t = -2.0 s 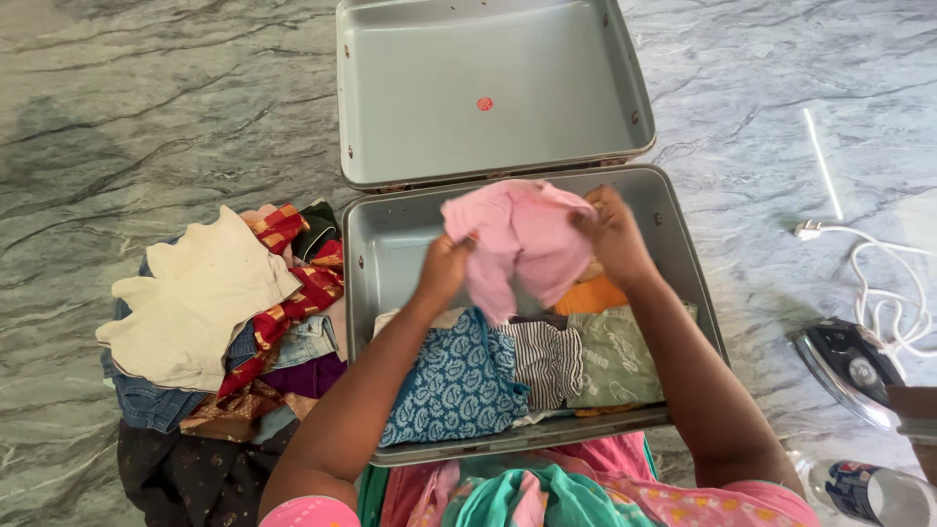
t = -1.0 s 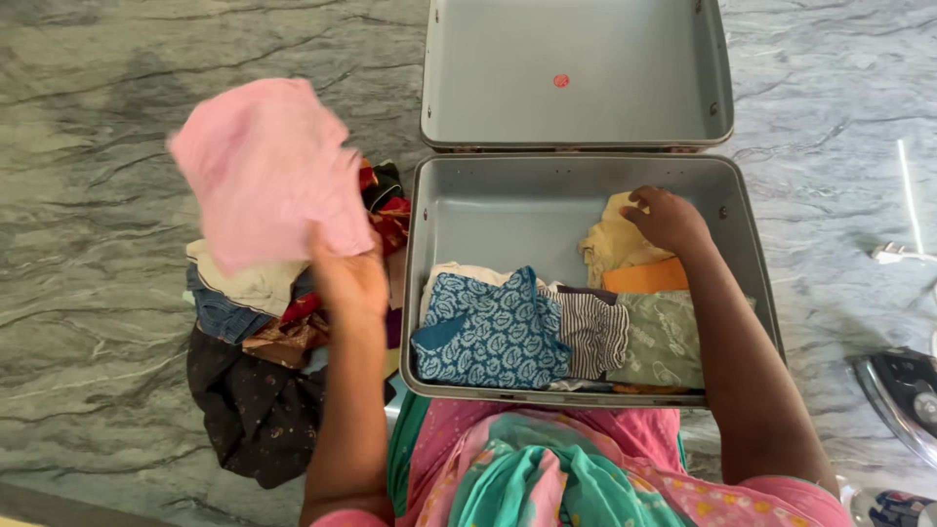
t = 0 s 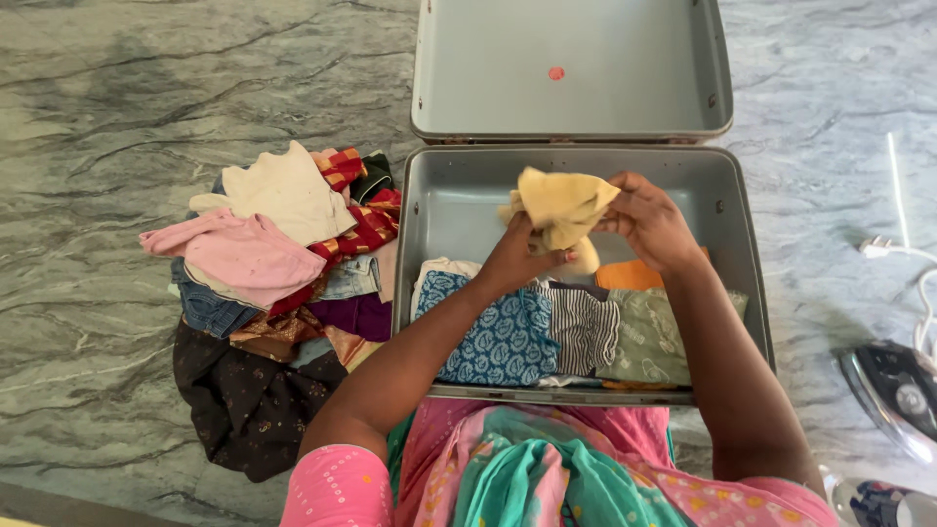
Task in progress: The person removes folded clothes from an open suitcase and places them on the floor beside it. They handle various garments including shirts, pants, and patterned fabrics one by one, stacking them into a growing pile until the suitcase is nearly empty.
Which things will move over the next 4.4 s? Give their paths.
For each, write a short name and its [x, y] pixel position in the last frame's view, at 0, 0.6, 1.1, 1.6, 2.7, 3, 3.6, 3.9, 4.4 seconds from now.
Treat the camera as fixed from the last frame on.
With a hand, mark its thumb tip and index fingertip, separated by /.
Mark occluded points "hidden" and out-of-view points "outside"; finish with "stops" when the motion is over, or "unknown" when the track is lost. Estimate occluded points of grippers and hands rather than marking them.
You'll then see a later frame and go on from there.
pale yellow printed T-shirt: [559, 211] [585, 205] [583, 223] [578, 200] [294, 131] [269, 207] stops
left hand: [572, 257]/[552, 205] [593, 300]/[591, 265] [605, 311]/[615, 275] [584, 249]/[549, 185] [297, 187]/[259, 171] [425, 183]/[405, 154] [570, 277]/[567, 250] [565, 274]/[563, 251] [563, 272]/[560, 253]
right hand: [619, 193]/[607, 191] [654, 168]/[649, 157] [641, 183]/[633, 176] [654, 173]/[627, 163] [588, 210]/[598, 190] [584, 213]/[592, 200] [596, 225]/[612, 208] [615, 231]/[632, 212] [628, 317]/[620, 269]

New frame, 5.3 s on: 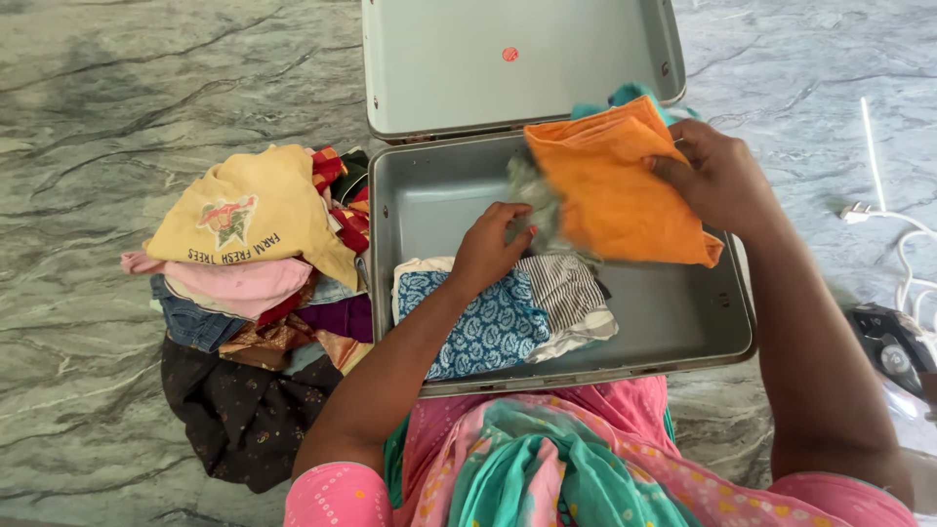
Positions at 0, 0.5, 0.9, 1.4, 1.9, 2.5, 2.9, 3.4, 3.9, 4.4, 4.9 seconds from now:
orange blouse: [622, 187] [574, 236] [574, 232] [579, 142] [605, 130] [548, 176] [532, 195] [510, 192] [478, 197] [171, 246] [257, 314]
teal blouse with tie strings: [632, 100] [614, 182] [604, 235] [604, 235] [604, 235] [604, 235] [604, 235] [604, 235] [604, 235] [604, 235] [575, 203]
sage green patterned garment: [536, 198] [532, 211] [527, 224] [520, 246] stops
left hand: [532, 232]/[529, 209] [520, 232]/[511, 209] [515, 229]/[507, 210] [553, 263]/[553, 235] [535, 230]/[528, 203] [546, 247]/[528, 210] [518, 231]/[514, 215] [434, 179]/[442, 173] [469, 202]/[450, 189] [199, 214]/[114, 190] [541, 256]/[518, 183]
right hand: [657, 165]/[665, 141] [577, 205]/[585, 183] [554, 238]/[558, 232] [639, 135]/[636, 122] [655, 122]/[658, 88] [583, 174]/[572, 146] [563, 184]/[562, 187] [607, 148]/[604, 144] [564, 183]/[560, 168] [578, 214]/[586, 184] [582, 185]/[583, 184]

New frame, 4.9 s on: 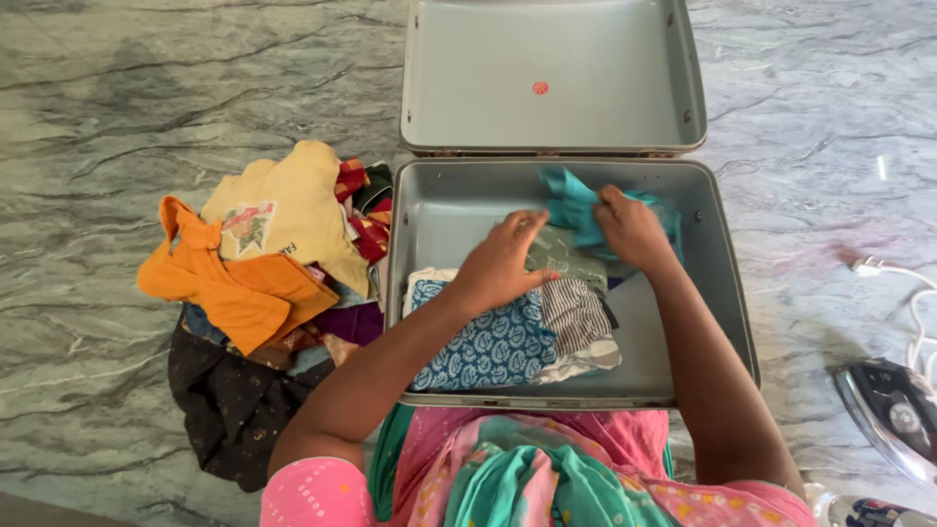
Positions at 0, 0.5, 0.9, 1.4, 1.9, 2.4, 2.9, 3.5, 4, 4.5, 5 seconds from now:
teal blouse with tie strings: [608, 215] [433, 201] [199, 236] [180, 303] stops
sage green patterned garment: [568, 258] [568, 258] [568, 258] [560, 255] [524, 216] [187, 208] [181, 225] stops
black-and-white striped shorts: [572, 313] [572, 313] [572, 313] [572, 313] [572, 313] [572, 313] [570, 310] [603, 205] [560, 198] [466, 191] [477, 186]
dark top with white trim: [609, 313] [609, 313] [609, 313] [609, 313] [609, 313] [609, 313] [609, 313] [563, 282] [536, 264] [70, 172] [148, 354]
left hand: [556, 275]/[539, 205] [389, 194]/[371, 151] [260, 192]/[177, 139] [524, 285]/[524, 217] [519, 213]/[513, 176] [199, 183]/[102, 150] [532, 283]/[527, 236] [535, 294]/[528, 247] [513, 238]/[521, 220] [265, 179]/[280, 171] [487, 161]/[463, 130]
right hand: [598, 214]/[599, 213] [596, 196]/[595, 189] [594, 227]/[606, 205] [578, 228]/[579, 222] [593, 189]/[588, 180] [557, 274]/[558, 245] [566, 266]/[563, 267] [671, 169]/[663, 179] [605, 190]/[597, 188] [571, 221]/[580, 207] [556, 251]/[565, 234]

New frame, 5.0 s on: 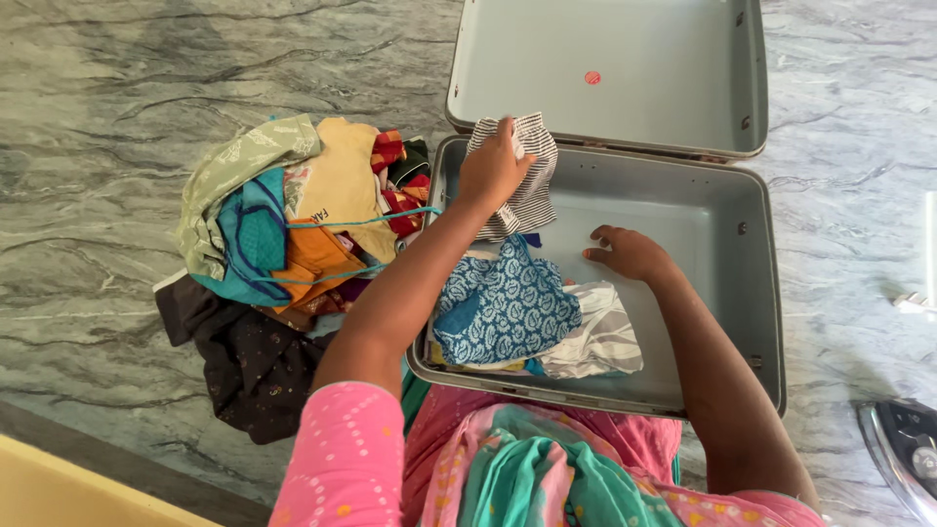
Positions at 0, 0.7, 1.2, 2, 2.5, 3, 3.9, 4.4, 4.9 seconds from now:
black-and-white striped shorts: [520, 176] [203, 180] [198, 258] [198, 258] [198, 258] [198, 258] hidden hidden hidden
blue leaf-print garment: [505, 306] [505, 306] [441, 200] [178, 275] stops
cream buttoned shorts: [476, 285] [476, 285] [476, 285] [476, 285] [467, 313] [542, 294] [280, 188] stops
white and grey patterned garment: [596, 334] [596, 334] [596, 334] [596, 334] [596, 334] [596, 334] [575, 336] [581, 327] [577, 320]
left hand: [531, 152]/[510, 117] [475, 221]/[479, 203] [400, 166]/[408, 132] [438, 231]/[438, 230] [322, 184]/[273, 159] [515, 257]/[510, 252] [441, 248]/[465, 234] [546, 318]/[551, 272] [537, 325]/[539, 316]
right hand: [588, 252]/[598, 236] [578, 266]/[585, 246] [577, 259]/[582, 243] [543, 299]/[539, 251] [540, 269]/[540, 260] [602, 220]/[602, 218] [562, 307]/[559, 291] [611, 228]/[604, 233] [576, 277]/[569, 264]

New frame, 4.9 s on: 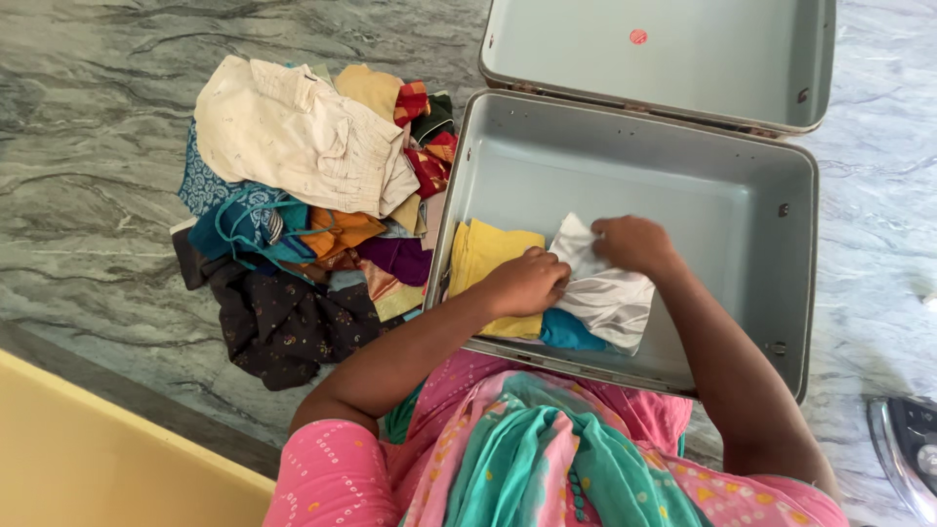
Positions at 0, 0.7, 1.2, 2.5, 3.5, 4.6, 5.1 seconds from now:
white and grey patterned garment: [603, 288] [265, 133] [361, 224] stops
mustard yellow garment: [492, 271] [492, 271] [503, 286] [219, 209] stops
bright blue top with white trim: [571, 329] [571, 329] [591, 310] [630, 234] [295, 179] stops
light pink printed cloth: hidden hidden hidden [519, 308] [519, 308] [676, 188] [734, 217]
left hand: [559, 293]/[561, 283] [242, 131]/[231, 110] [531, 251]/[534, 242] [575, 197]/[577, 195] [519, 250]/[518, 217] [517, 224]/[523, 201] [504, 225]/[496, 195]
right hand: [601, 245]/[595, 232] [603, 219]/[608, 207] [590, 279]/[591, 264] [708, 175]/[714, 168] [556, 273]/[554, 254] [727, 189]/[723, 180] [667, 231]/[716, 211]

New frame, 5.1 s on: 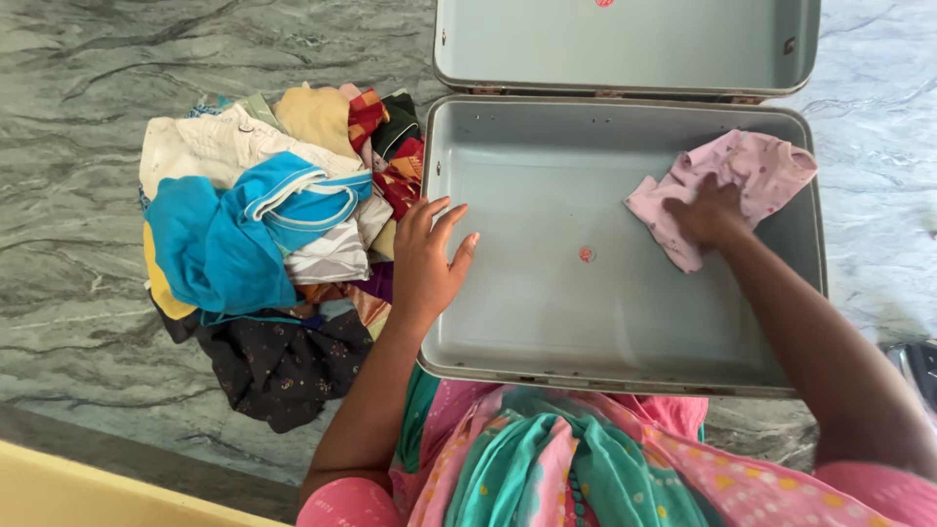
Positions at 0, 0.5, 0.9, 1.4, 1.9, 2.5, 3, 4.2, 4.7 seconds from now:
light pink printed cloth: [725, 187] [489, 213] [700, 202] [480, 255] [701, 220] [479, 244] [704, 205] [642, 300] [474, 301]
left hand: [476, 237]/[463, 206] [468, 231]/[453, 200] [464, 226]/[430, 189] [459, 222]/[431, 187] [461, 219]/[430, 185] [463, 218]/[437, 184] [468, 220]/[442, 187] [474, 222]/[449, 187] [457, 214]/[441, 186]
right hand: [657, 208]/[708, 178] [509, 241]/[498, 217] [691, 213]/[708, 186] [491, 271]/[475, 247] [707, 209]/[688, 179] [477, 250]/[458, 213] [696, 223]/[698, 200] [638, 321]/[643, 287] [468, 340]/[457, 306]

